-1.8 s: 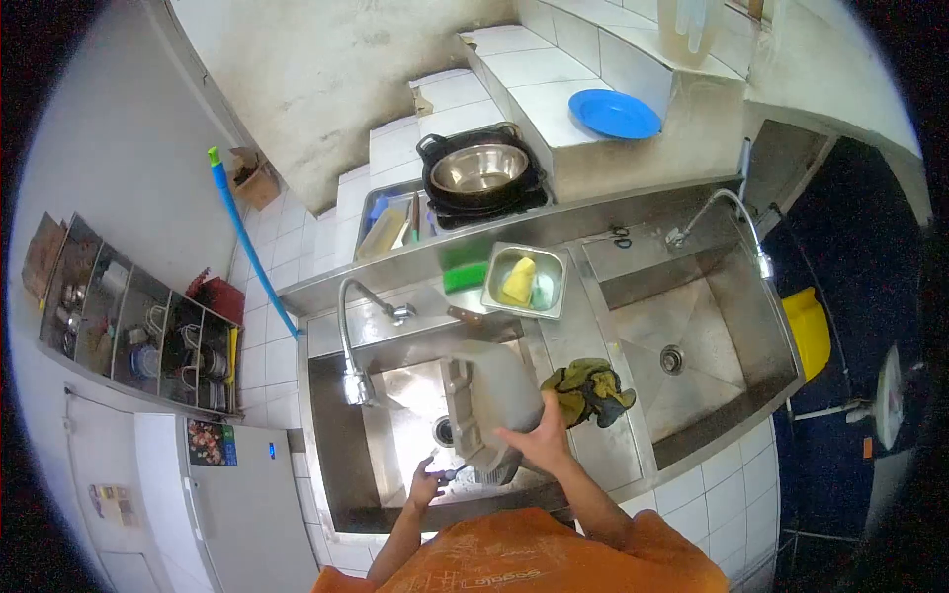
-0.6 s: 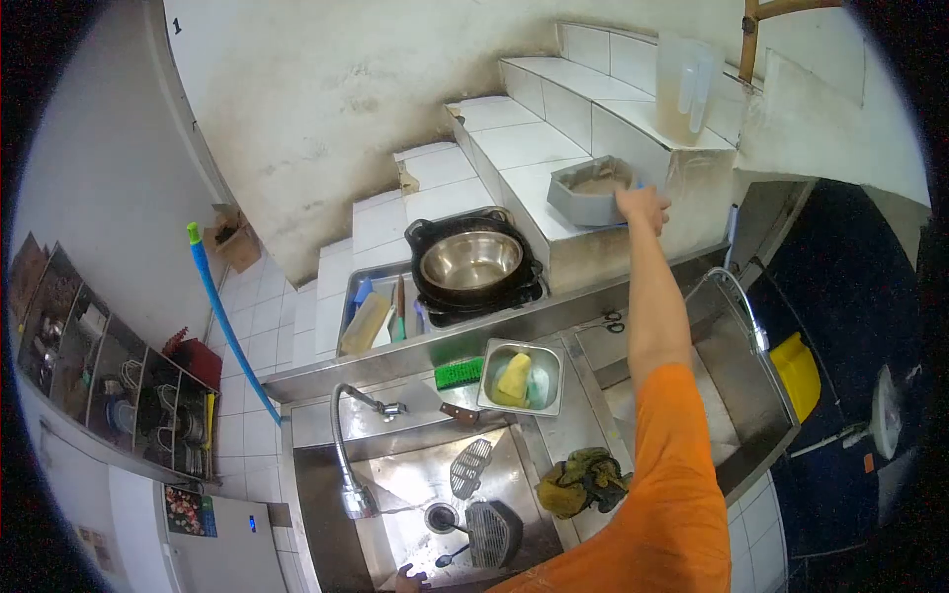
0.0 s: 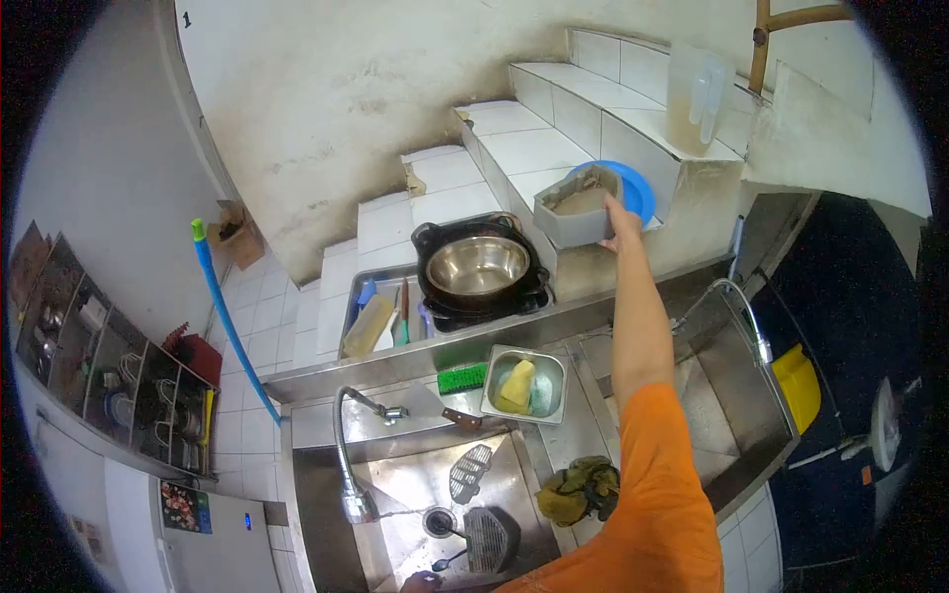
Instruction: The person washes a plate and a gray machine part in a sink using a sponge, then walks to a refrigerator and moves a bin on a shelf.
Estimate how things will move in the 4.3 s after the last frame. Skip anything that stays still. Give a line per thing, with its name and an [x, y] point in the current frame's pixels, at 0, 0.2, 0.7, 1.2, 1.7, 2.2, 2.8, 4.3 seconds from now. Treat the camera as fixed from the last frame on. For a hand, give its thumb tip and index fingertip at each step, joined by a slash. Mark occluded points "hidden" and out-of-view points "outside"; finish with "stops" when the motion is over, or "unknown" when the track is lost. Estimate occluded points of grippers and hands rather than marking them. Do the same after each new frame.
gray plastic drip tray: [578, 206] [577, 223] [573, 407] [579, 221] [608, 203] stops
blue plastic plate: [620, 193] [610, 194] [594, 329] [715, 452] [701, 491] [639, 410] [476, 266] [476, 266]
left hand: [437, 577]/[437, 577] [491, 535]/[489, 527] [560, 453]/[557, 437] [572, 254]/[567, 252] [614, 208]/[597, 208] [540, 477]/[534, 464] [405, 573]/[399, 564] [455, 523]/[453, 520]
right hand: [605, 202]/[612, 212] [608, 220]/[618, 223] [606, 418]/[632, 382] [704, 495]/[708, 498] [692, 527]/[693, 529] [648, 455]/[654, 457] [485, 453]/[487, 451] outside

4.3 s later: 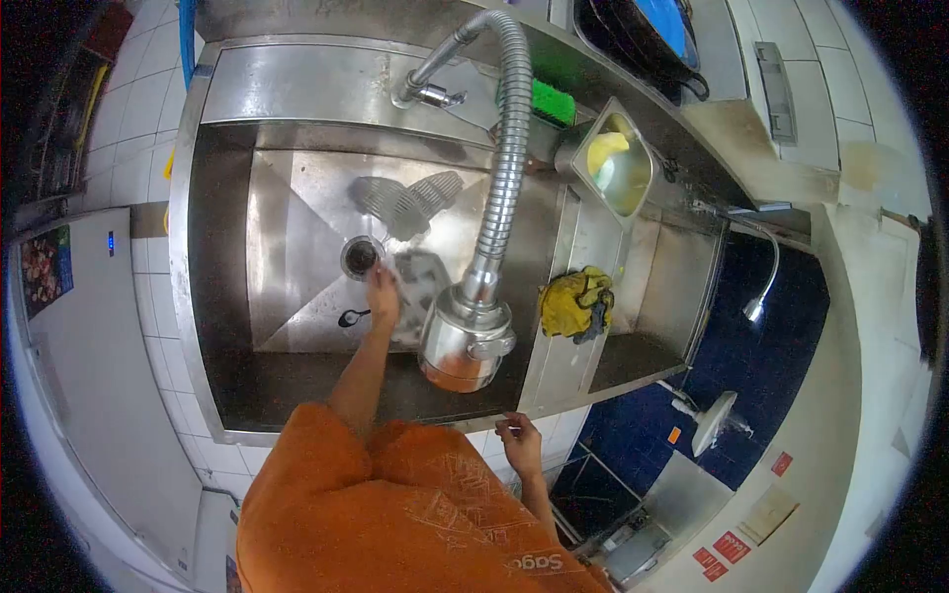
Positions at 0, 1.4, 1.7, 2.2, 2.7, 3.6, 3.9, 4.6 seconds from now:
gray plastic drip tray: [420, 294] [391, 273] [424, 265] [424, 297] [457, 323] [494, 335] [494, 352] [522, 350]
yellow sponge: [605, 150] [601, 135] [603, 140] [635, 148] [557, 366] [609, 357] [636, 359] [592, 464]
left hand: [394, 273]/[389, 265] [371, 282]/[373, 238] [417, 262]/[412, 227] [425, 285]/[405, 274] [461, 337]/[469, 332] [531, 340]/[546, 330] [524, 360]/[544, 358] [562, 392]/[570, 374]
right hand: [502, 425]/[507, 416] [575, 150]/[587, 129] [579, 151]/[588, 130] [619, 166]/[630, 143] [541, 370]/[552, 351] [597, 350]/[602, 329] [618, 355]/[631, 339] [576, 471]/[567, 473]

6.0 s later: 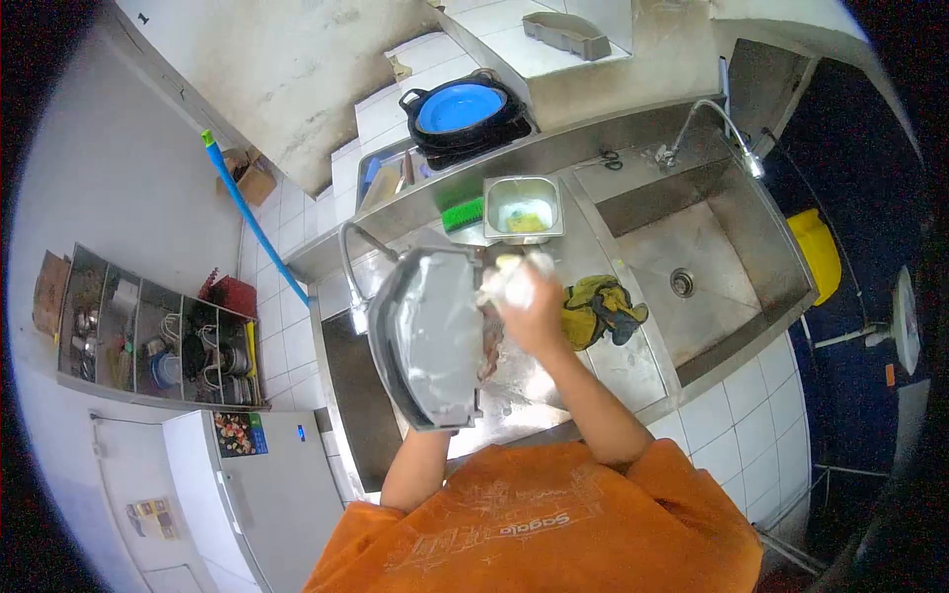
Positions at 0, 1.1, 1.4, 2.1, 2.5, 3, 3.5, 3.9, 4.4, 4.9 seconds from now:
gray plastic drip tray: [429, 338] [446, 321] [473, 340] [425, 299] [407, 279] [439, 345] [411, 341] [400, 338] [410, 326] [437, 360]
yellow sponge: [501, 282] [470, 301] [523, 285] [470, 294] [504, 306] [473, 289] [433, 304] [430, 330] [445, 357] [493, 317]
left hand: [428, 327]/[476, 313] [422, 330]/[444, 324] [439, 336]/[450, 330] [423, 311]/[430, 296] [415, 308]/[434, 290] [423, 340]/[444, 307] [398, 354]/[433, 339] [392, 355]/[421, 339] [428, 345]/[434, 328] [408, 363]/[412, 347]
right hand: [495, 291]/[497, 277] [479, 317]/[485, 287] [504, 292]/[519, 283] [452, 302]/[440, 295] [490, 326]/[509, 301] [451, 311]/[447, 275] [430, 339]/[423, 329] [441, 358]/[434, 341] [436, 330]/[414, 346] [476, 267]/[470, 266]

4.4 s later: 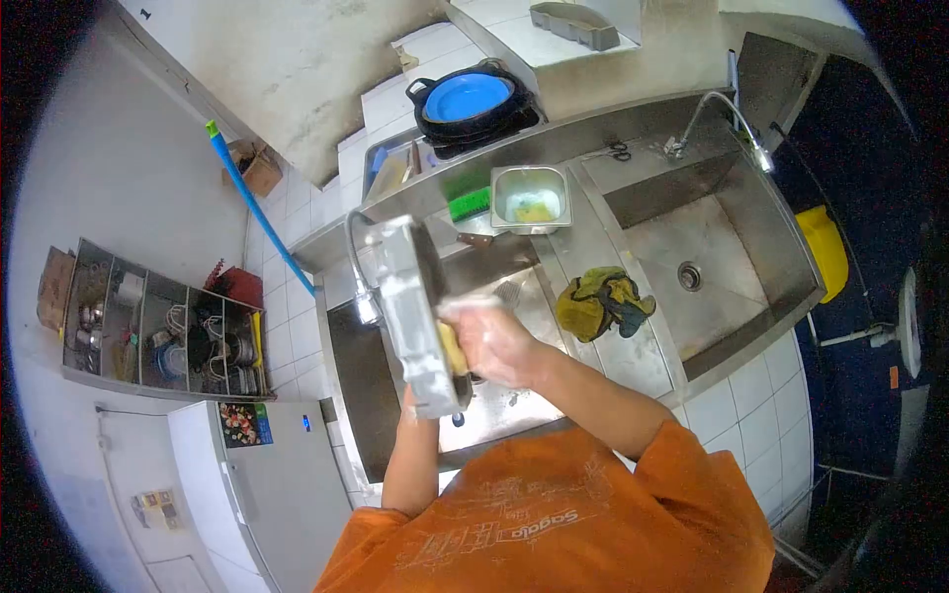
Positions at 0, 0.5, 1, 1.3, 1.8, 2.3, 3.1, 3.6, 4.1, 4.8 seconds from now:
gray plastic drip tray: [415, 316] [443, 350] [435, 344] [439, 323] [449, 321] [404, 356] [412, 382] [419, 379] [413, 373] [417, 364]
yellow sponge: [451, 347] [503, 308] [536, 196] stops
left hand: [434, 334]/[440, 317] [413, 353]/[417, 337] [425, 335]/[417, 316] [443, 299]/[440, 285] [442, 305]/[443, 304] [379, 350]/[392, 347] [388, 375]/[399, 371] [397, 373]/[406, 370] [382, 380]/[402, 373] [404, 362]/[419, 354]
right hand: [441, 319]/[419, 336] [483, 256]/[477, 255] [522, 201]/[525, 205] [533, 293]/[534, 294] [467, 316]/[472, 300] [399, 335]/[401, 334] [385, 337]/[383, 332] [390, 333]/[394, 331] [425, 317]/[430, 307] [373, 327]/[387, 318]

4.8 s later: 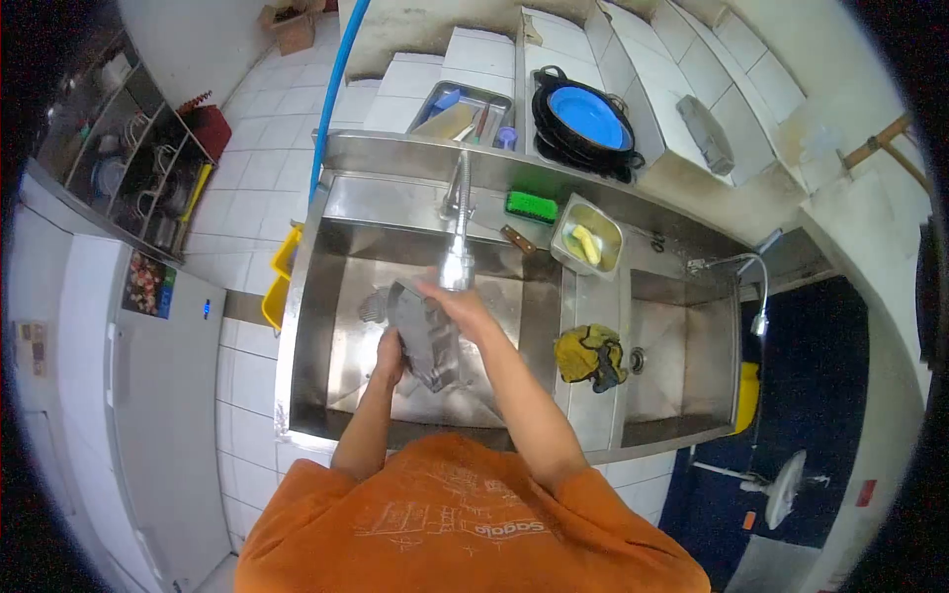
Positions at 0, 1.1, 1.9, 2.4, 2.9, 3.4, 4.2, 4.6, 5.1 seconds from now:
gray plastic drip tray: [424, 337] [427, 332] [457, 341] [440, 345] [460, 331] [458, 343] [437, 322] [424, 337] [412, 344]
left hand: [397, 322]/[413, 320] [401, 317]/[425, 308] [419, 323]/[438, 325] [399, 311]/[405, 306] [425, 304]/[429, 294] [414, 316]/[436, 315] [422, 333]/[404, 303] [412, 333]/[387, 313] [395, 333]/[373, 327]
right hand: [422, 285]/[431, 279] [424, 307]/[434, 289] [486, 313]/[511, 299] [441, 320]/[445, 307] [470, 315]/[475, 296] [458, 299]/[472, 291] [473, 306]/[472, 304] [459, 301]/[469, 304] [429, 305]/[432, 311]

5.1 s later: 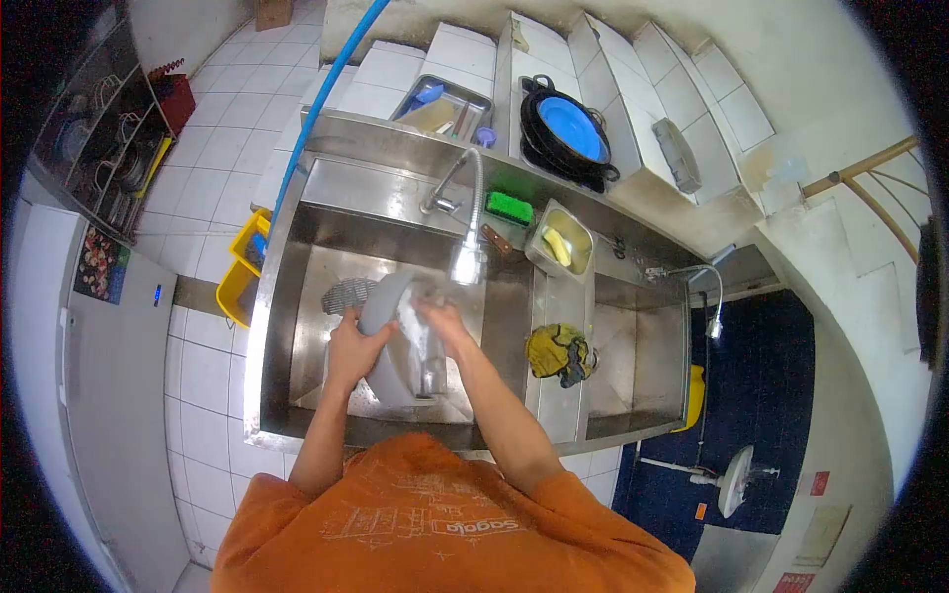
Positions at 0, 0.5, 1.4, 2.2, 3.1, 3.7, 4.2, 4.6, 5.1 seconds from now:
gray plastic drip tray: [403, 338] [429, 316] [436, 305] [418, 353] [454, 330] [422, 348] [405, 350] [408, 355] [420, 357]
left hand: [394, 326]/[365, 319] [395, 324]/[375, 294] [397, 307]/[409, 298] [385, 346]/[387, 339] [416, 339]/[420, 328] [405, 313]/[404, 304] [400, 304]/[396, 297] [393, 314]/[390, 310] [397, 320]/[400, 314]
right hand: [419, 298]/[418, 304] [453, 303]/[464, 287] [435, 347]/[447, 319] [411, 296]/[421, 301] [464, 293]/[475, 294] [450, 291]/[439, 298] [443, 295]/[435, 298] [421, 290]/[435, 301] [429, 288]/[441, 299]

